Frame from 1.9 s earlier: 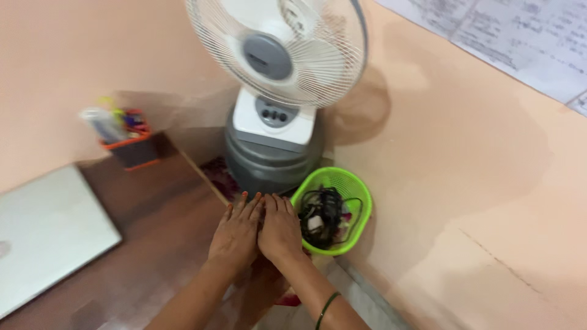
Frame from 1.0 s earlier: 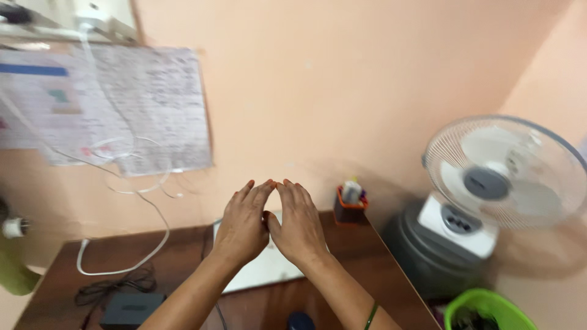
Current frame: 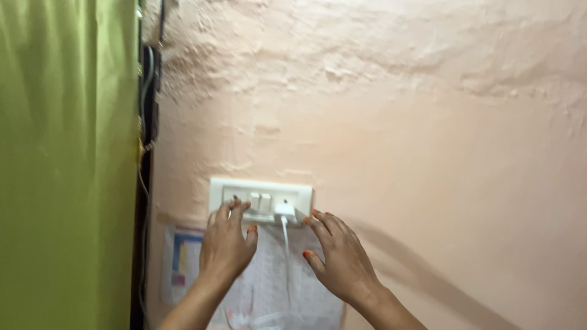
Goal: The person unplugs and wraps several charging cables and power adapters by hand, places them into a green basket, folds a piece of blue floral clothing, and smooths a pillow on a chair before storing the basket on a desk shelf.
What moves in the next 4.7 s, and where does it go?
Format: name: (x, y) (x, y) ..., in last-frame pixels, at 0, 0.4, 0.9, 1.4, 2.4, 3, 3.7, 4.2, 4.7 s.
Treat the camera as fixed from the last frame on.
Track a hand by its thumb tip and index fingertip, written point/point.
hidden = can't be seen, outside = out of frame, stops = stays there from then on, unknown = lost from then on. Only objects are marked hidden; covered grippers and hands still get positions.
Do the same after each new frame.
white charger with white cable: (284, 211) (286, 216) (286, 221) (287, 226) (356, 182) outside outside outside outside
left hand: (253, 228)/(246, 203) (249, 219)/(245, 206) (261, 219)/(265, 215) (281, 210)/(280, 207) (352, 159)/(368, 182) outside outside outside/(497, 311) outside
right hand: (306, 254)/(307, 217) (279, 225)/(288, 207) (291, 218)/(287, 213) (283, 236)/(284, 217) (349, 323)/(342, 322) outside outside outside outside

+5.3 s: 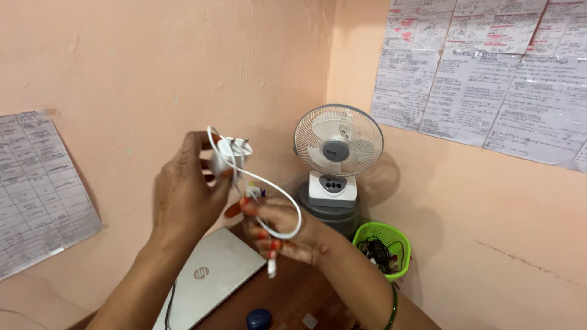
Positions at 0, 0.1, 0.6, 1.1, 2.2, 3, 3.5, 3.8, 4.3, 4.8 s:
white charger with white cable: (231, 155) (218, 151) (239, 219) (242, 160) (397, 156) (441, 152) (410, 194) (399, 226) (396, 237) (399, 226)
left hand: (229, 170)/(214, 143) (218, 164)/(202, 139) (231, 232)/(245, 201) (239, 171)/(235, 145) (397, 166)/(397, 145) (409, 210)/(404, 209) (379, 219)/(382, 222) (381, 239)/(378, 233) (400, 247)/(379, 233) (392, 229)/(380, 211)
right hand: (247, 208)/(232, 220) (260, 194)/(239, 208) (295, 172)/(284, 177) (299, 232)/(280, 229) (405, 150)/(393, 152) (442, 148)/(437, 147) (409, 187)/(409, 182) (396, 228)/(396, 222) (397, 247)/(393, 231) (389, 224)/(383, 209)

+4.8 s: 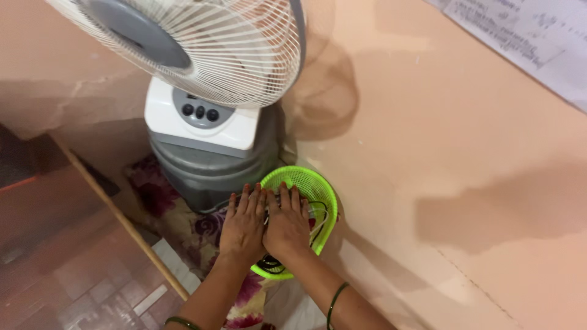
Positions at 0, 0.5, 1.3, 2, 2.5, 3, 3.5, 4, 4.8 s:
left hand: (270, 232)/(264, 190) (136, 242)/(127, 178) unknown
right hand: (268, 220)/(271, 188) (148, 241)/(142, 180) unknown

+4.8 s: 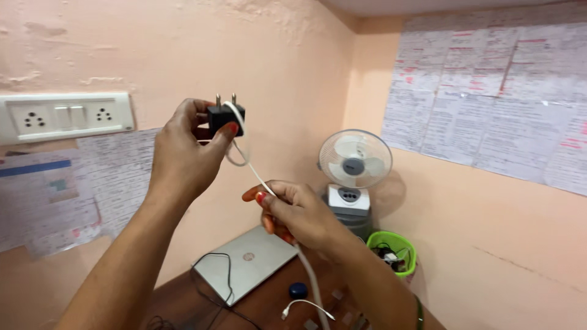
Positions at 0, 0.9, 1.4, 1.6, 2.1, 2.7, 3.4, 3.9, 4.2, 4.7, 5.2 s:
black charger with white cable: (226, 120) (309, 143) (343, 195) (319, 157) (359, 198) (377, 230) (399, 203) (392, 208) (399, 224) (400, 247) (403, 253)
left hand: (233, 127)/(216, 114) (315, 155)/(302, 136) (342, 214)/(348, 186) (315, 170)/(314, 145) (354, 214)/(362, 189) (359, 239)/(370, 224) (385, 211)/(383, 201) (382, 214)/(384, 202) (391, 226)/(393, 225) (392, 252)/(390, 251) (376, 252)/(361, 236)
right hand: (261, 194)/(244, 202) (326, 212)/(308, 216) (369, 175)/(356, 175) (343, 240)/(325, 234) (374, 184)/(362, 190) (390, 210)/(385, 209) (397, 201)/(388, 202) (394, 209)/(389, 208) (402, 221)/(403, 223) (404, 249)/(402, 248) (403, 256)/(407, 247)

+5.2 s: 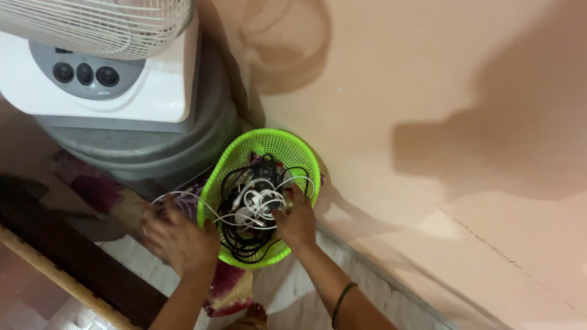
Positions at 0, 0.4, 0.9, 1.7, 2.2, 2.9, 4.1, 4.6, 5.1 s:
left hand: (208, 221)/(165, 193) (215, 235)/(209, 207) (237, 252)/(255, 224) outside/(28, 292) outside outside unknown
right hand: (276, 214)/(296, 187) (277, 222)/(294, 191) (289, 227)/(291, 195) (78, 316)/(76, 272) outside outside unknown

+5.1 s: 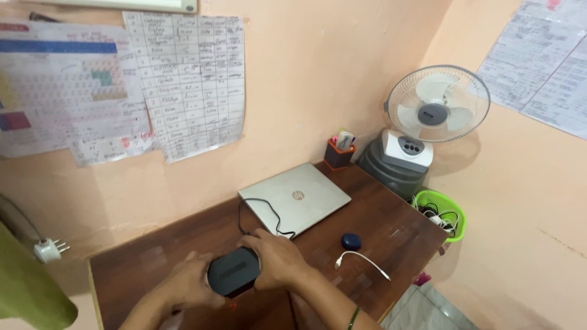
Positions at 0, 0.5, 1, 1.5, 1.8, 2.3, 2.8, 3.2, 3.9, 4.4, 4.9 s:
black laptop power adapter with cord: (233, 271) (232, 169) (261, 204) (322, 211) (312, 209) (300, 148) (353, 241) (333, 144) (431, 157) (490, 179) (521, 182)
left hand: (226, 307)/(223, 257) (235, 195)/(245, 176) (246, 229)/(270, 173) (311, 243)/(333, 170) (312, 240)/(330, 171) (283, 180)/(305, 110) (331, 255)/(377, 206) (315, 153)/(340, 106) (473, 192)/(471, 124) (493, 202)/(490, 169) (544, 191)/(500, 168)
right hand: (259, 282)/(242, 248) (263, 198)/(259, 183) (288, 224)/(285, 214) (338, 183)/(323, 181) (351, 211)/(335, 199) (352, 186)/(336, 203) (388, 162)/(380, 159) (367, 227)/(356, 230) (440, 184)/(428, 187) (522, 175)/(503, 173) (564, 183)/(544, 187)

